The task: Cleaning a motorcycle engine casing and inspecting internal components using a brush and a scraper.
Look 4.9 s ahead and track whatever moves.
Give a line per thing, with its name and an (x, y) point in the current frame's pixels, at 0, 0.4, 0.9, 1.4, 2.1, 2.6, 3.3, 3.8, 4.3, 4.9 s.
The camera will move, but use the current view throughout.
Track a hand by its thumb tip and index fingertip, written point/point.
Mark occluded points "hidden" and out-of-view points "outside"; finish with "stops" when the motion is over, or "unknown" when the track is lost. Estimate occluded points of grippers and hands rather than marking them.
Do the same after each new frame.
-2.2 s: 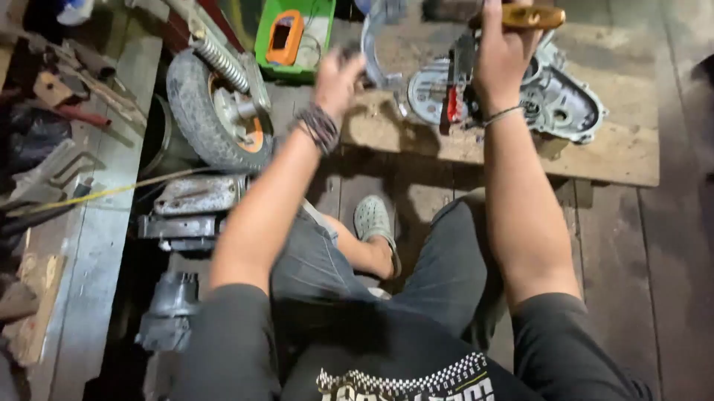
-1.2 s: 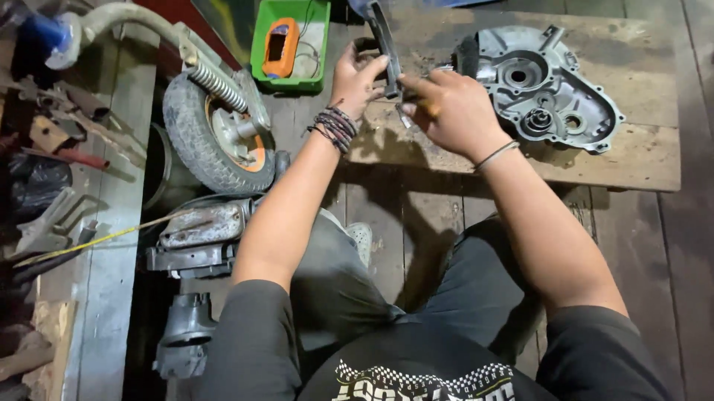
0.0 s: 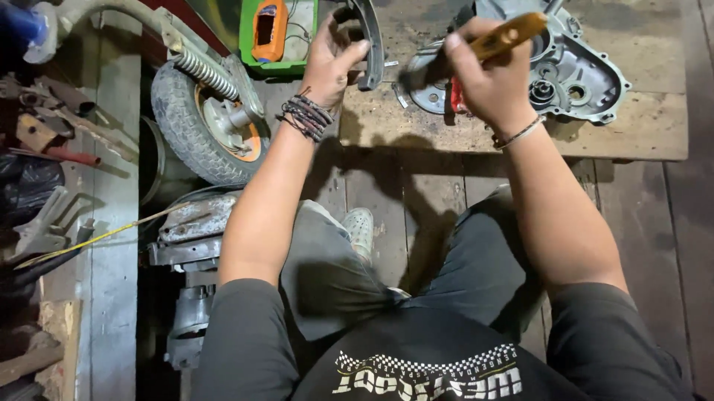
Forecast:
yellow-handled brush: (474, 51) (469, 43) (487, 39) (452, 53) (471, 45) (443, 58) (459, 51) (475, 30) (482, 38) (473, 40)
curved metal brake shoe: (371, 39) (360, 30) (382, 35) (397, 45) (381, 43) (388, 53) (373, 46) (380, 54) (388, 72) (389, 73)
left hand: (366, 48)/(358, 13) (349, 29)/outside (377, 41)/(364, 1) (389, 51)/(378, 18) (376, 59)/(340, 24) (383, 57)/(356, 6) (366, 39)/(353, 7) (374, 58)/(368, 17) (369, 84)/(378, 57) (368, 87)/(379, 58)
right hand: (452, 38)/(453, 49) (449, 30)/(448, 38) (465, 25)/(459, 24) (433, 56)/(427, 43) (448, 34)/(444, 14) (421, 55)/(418, 43) (438, 41)/(439, 47) (493, 12)/(487, 37) (444, 54)/(446, 43) unknown

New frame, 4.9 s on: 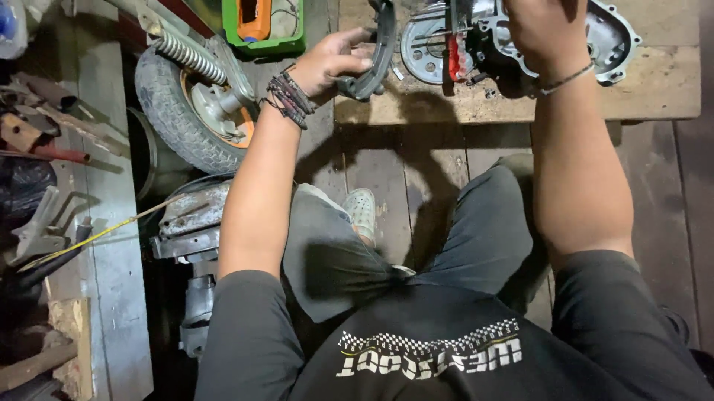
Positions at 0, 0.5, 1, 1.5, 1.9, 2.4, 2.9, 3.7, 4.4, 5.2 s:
yellow-handled brush: (471, 3) (463, 6) (471, 4) outside outside outside (444, 20) (466, 21) (473, 9) (517, 1)
curved metal brake shoe: (384, 47) (382, 52) (392, 14) (381, 3) (379, 18) (378, 34) (384, 26) (363, 19) (366, 33) (385, 24)
left hand: (362, 63)/(372, 31) (368, 62)/(374, 25) (359, 30)/outside (362, 11)/outside (355, 20)/(378, 6) (358, 51)/(372, 22) (364, 51)/(375, 15) (349, 45)/(352, 9) (368, 39)/(354, 6) (388, 30)/(378, 8)

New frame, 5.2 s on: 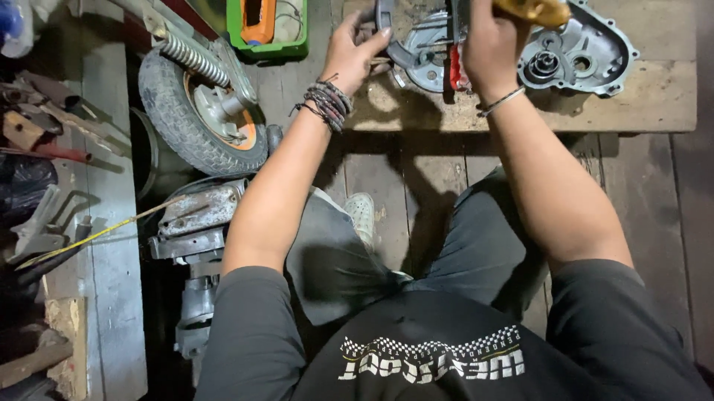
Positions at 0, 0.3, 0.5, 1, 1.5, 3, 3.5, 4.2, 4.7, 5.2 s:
yellow-handled brush: (515, 7) (461, 18) (474, 7) (445, 27) (454, 16) (454, 12) (459, 13) outside (502, 1) (450, 19)
curved metal brake shoe: (385, 28) (366, 11) (368, 26) (356, 16) (352, 12) (382, 40) (382, 40) (374, 30) (370, 25) (369, 26)
left hand: (388, 33)/(378, 12) (371, 26)/(359, 12) (373, 36)/(354, 20) (359, 21)/outside (356, 21)/outside (378, 45)/(373, 16) (379, 43)/(378, 22) (372, 34)/(373, 16) (365, 16)/outside (353, 13)/outside
right hand: outside/(460, 25) (431, 17)/(433, 14) (441, 10)/(446, 3) (429, 15)/(431, 7) (437, 15)/(437, 2) (441, 0)/outside (437, 3)/outside outside/(460, 6) outside/(456, 38) (430, 22)/(433, 22)

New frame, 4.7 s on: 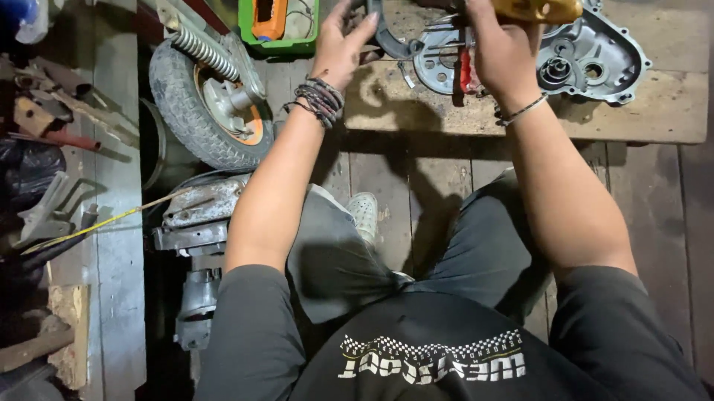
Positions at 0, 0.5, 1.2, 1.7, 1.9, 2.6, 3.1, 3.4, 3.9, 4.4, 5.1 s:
yellow-handled brush: (513, 8) (461, 24) (464, 39) (469, 24) (459, 22) (447, 82) (449, 71) (460, 68) (416, 98) (354, 80) (342, 82)
curved metal brake shoe: (379, 28) (378, 29) (412, 42) (406, 23) (407, 19) (398, 102) (393, 108) (399, 107) (403, 116) (406, 110) (396, 107)
left hand: (375, 20)/outside (363, 16)/outside (385, 39)/(407, 20) (371, 17)/outside (382, 2)/outside (392, 103)/(380, 93) (390, 113)/(380, 100) (396, 110)/(382, 94) (399, 97)/(399, 80) (361, 85)/(356, 93) (350, 85)/(346, 90)
right hand: (469, 4)/(466, 43) (440, 26)/(443, 27) (452, 23)/(446, 33) (457, 13)/(451, 19) (448, 10)/(443, 18) (428, 93)/(445, 99) (450, 60)/(444, 60) (467, 56)/(455, 56) (399, 94)/(407, 58) (422, 77)/(437, 63) (417, 137)/(430, 117)

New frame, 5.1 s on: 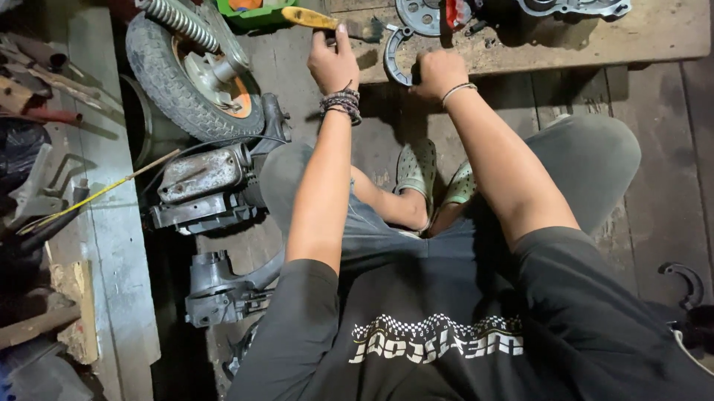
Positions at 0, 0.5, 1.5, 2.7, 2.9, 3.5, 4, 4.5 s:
yellow-handled brush: (332, 26) (348, 35) (363, 34) (348, 29) (372, 38) (350, 23) (348, 25) (361, 29)
curved metal brake shoe: (392, 56) (395, 37) (414, 48) (403, 53) (404, 53) (402, 46) (404, 49) (407, 49)
left hand: (341, 27)/(338, 35) (352, 37)/(349, 41) (370, 43)/(369, 44) (351, 39)/(348, 38) (378, 47)/(375, 47) (355, 28)/(350, 34) (353, 28)/(350, 39) (369, 41)/(367, 38)
right hand: (415, 88)/(428, 65) (419, 56)/(421, 31) (436, 35)/(439, 25) (436, 35)/(436, 31) (436, 34)/(435, 28) (433, 28)/(434, 14) (435, 30)/(436, 15) (439, 27)/(435, 16)

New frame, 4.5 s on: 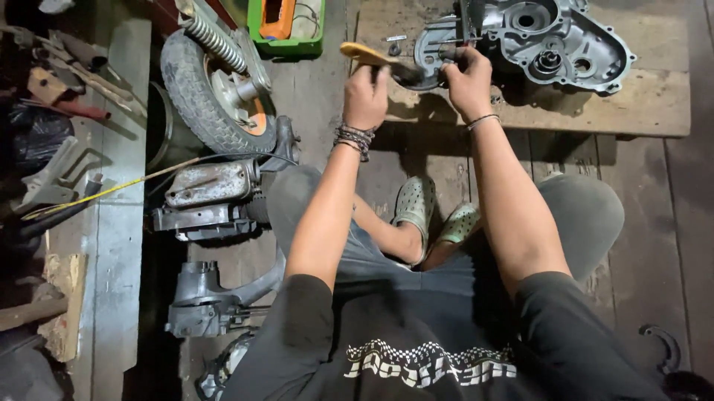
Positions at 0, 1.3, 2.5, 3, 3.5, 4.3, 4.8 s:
yellow-handled brush: (379, 59) (327, 49) (353, 65) (446, 51) (465, 56) (441, 68) (464, 58)
curved metal brake shoe: (417, 82) (412, 85) (392, 76) (411, 80) (406, 79) (408, 87) (413, 66)
left hand: (386, 71)/(384, 68) (333, 56)/(331, 60) (362, 69)/(360, 70) (401, 91)/(397, 83) (387, 97)/(390, 60) (391, 103)/(381, 90) (395, 69)/(392, 67)
right hand: (448, 66)/(445, 57) (451, 65)/(447, 55) (407, 78)/(400, 75) (486, 38)/(482, 42) (462, 59)/(467, 55) (431, 94)/(450, 67) (444, 70)/(474, 42)

